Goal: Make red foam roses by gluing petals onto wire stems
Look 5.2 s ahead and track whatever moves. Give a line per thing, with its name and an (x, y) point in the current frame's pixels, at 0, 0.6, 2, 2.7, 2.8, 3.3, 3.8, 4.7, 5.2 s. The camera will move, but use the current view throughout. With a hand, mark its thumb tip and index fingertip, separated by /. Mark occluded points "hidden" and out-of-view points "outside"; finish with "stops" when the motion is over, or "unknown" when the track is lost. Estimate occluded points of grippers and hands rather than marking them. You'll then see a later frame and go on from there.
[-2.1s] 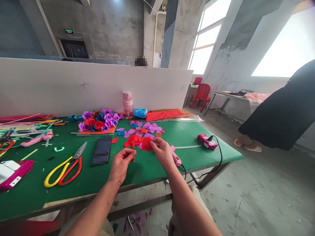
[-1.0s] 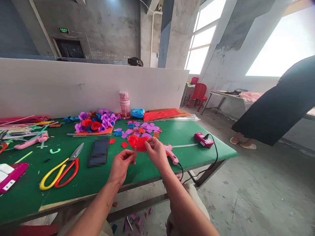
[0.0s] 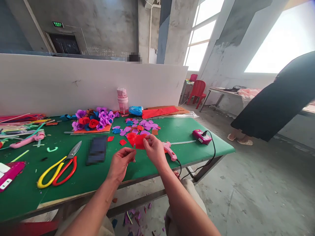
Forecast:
left hand: (137, 152)/(135, 152) (140, 153)/(137, 153) (141, 154)/(139, 155) (140, 152)/(137, 155) (140, 153)/(137, 155) (140, 152)/(138, 155) (140, 153)/(137, 155) (138, 154)/(137, 150) (126, 148)/(127, 148)
right hand: (144, 140)/(144, 142) (144, 139)/(145, 142) (143, 140)/(143, 142) (143, 139)/(143, 143) (143, 139)/(143, 143) (143, 140)/(142, 142) (143, 149)/(138, 139) (135, 148)/(136, 139) (131, 153)/(132, 148)

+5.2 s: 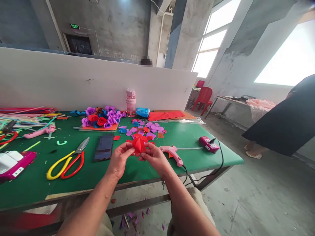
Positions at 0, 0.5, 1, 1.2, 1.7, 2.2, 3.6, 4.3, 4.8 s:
left hand: (135, 148)/(136, 148) (135, 148)/(134, 148) (141, 151)/(141, 150) (140, 150)/(141, 149) (140, 150)/(141, 145) (139, 149)/(138, 140) (137, 147)/(138, 146) (138, 149)/(137, 148) (143, 152)/(140, 150)
right hand: (140, 153)/(140, 149) (139, 153)/(140, 149) (142, 151)/(144, 147) (142, 152)/(144, 147) (143, 153)/(142, 144) (143, 154)/(141, 142) (141, 150)/(140, 144) (146, 148)/(143, 146) (143, 150)/(141, 151)

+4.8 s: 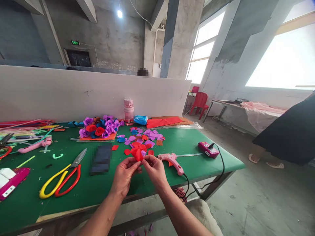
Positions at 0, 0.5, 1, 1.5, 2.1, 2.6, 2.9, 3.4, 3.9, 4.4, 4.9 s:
red foam rose on wire stem: (138, 153) (139, 155) (137, 153) (135, 154) (136, 154) (132, 154) (131, 154) (123, 152) stops
pink hot glue gun: (172, 160) (172, 160) (172, 160) (172, 160) (172, 160) (172, 160) (169, 150) (154, 150) (147, 155) stops
left hand: (141, 162)/(139, 161) (142, 163)/(140, 161) (142, 163)/(139, 161) (140, 162)/(137, 161) (140, 161)/(137, 160) (137, 162)/(134, 161) (136, 161)/(132, 160) (128, 159)/(125, 158) (129, 159)/(125, 158) stops
right hand: (142, 160)/(140, 161) (138, 161)/(140, 161) (139, 160)/(139, 160) (138, 162)/(138, 160) (143, 159)/(141, 157) (177, 167)/(181, 169) (170, 156)/(173, 157) (157, 154)/(153, 154) (150, 162)/(147, 153) stops

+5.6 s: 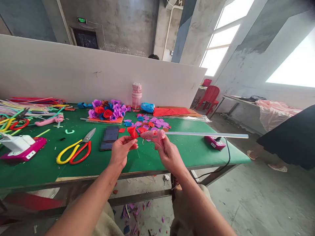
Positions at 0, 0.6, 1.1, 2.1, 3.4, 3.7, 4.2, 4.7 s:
red foam rose on wire stem: (132, 133) (135, 133) (138, 134) (143, 134) (144, 133) (144, 133) (142, 132) (134, 134)
pink hot glue gun: (156, 136) (167, 136) (178, 142) (179, 144) stops
left hand: (138, 139)/(134, 139) (139, 142)/(137, 139) (142, 143)/(139, 140) (146, 141)/(143, 140) (147, 140)/(145, 139) (149, 141)/(146, 141) (147, 140)/(145, 141) (140, 141)/(138, 141)
right hand: (157, 145)/(156, 135) (166, 142)/(165, 141) (180, 144)/(179, 148) (144, 141)/(146, 141) (147, 140)/(147, 139) (148, 140)/(148, 140) (147, 139)/(145, 141) (137, 145)/(136, 138)

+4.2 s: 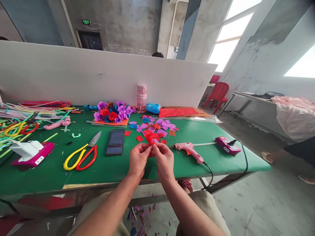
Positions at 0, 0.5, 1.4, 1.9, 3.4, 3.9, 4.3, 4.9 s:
red foam rose on wire stem: (149, 137) (141, 139) (145, 141) (146, 142) (155, 142) (156, 138) (143, 122) (129, 123)
left hand: (154, 146)/(152, 147) (147, 146)/(145, 147) (148, 149)/(146, 148) (150, 150)/(147, 149) (163, 158)/(158, 157) (163, 153)/(158, 153) (145, 133)/(143, 135) (132, 133)/(131, 136)
right hand: (154, 144)/(153, 146) (144, 152)/(143, 144) (150, 145)/(145, 146) (146, 150)/(144, 147) (182, 138)/(177, 135) (178, 142)/(175, 145) (162, 161)/(159, 168) (165, 129)/(165, 133)

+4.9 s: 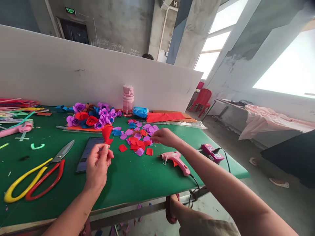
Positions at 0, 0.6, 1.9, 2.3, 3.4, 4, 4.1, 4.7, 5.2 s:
red foam rose on wire stem: (107, 134) (112, 137) (121, 139) (133, 147) (137, 152) (135, 153) (135, 155) (138, 156) (139, 159)
pink hot glue gun: (175, 159) (175, 159) (175, 159) (175, 159) (175, 159) (181, 148) (182, 154) (158, 175) (151, 174)
red foam petal: hidden hidden (129, 162) (135, 170) (137, 175) (135, 178) (132, 180) stops
left hand: (110, 146)/(110, 149) (112, 148)/(113, 151) (127, 156)/(124, 158) (137, 165)/(131, 166) (140, 171)/(134, 172) (137, 173)/(132, 172) (136, 175)/(131, 173) (130, 173)/(128, 176) (130, 174)/(129, 177)
right hand: (151, 139)/(151, 142) (149, 132)/(146, 132) (143, 162)/(140, 157) (157, 204)/(153, 197) (192, 185)/(188, 174) (184, 162)/(181, 160) (188, 161)/(177, 163) (160, 190)/(156, 190) (150, 187)/(154, 197)

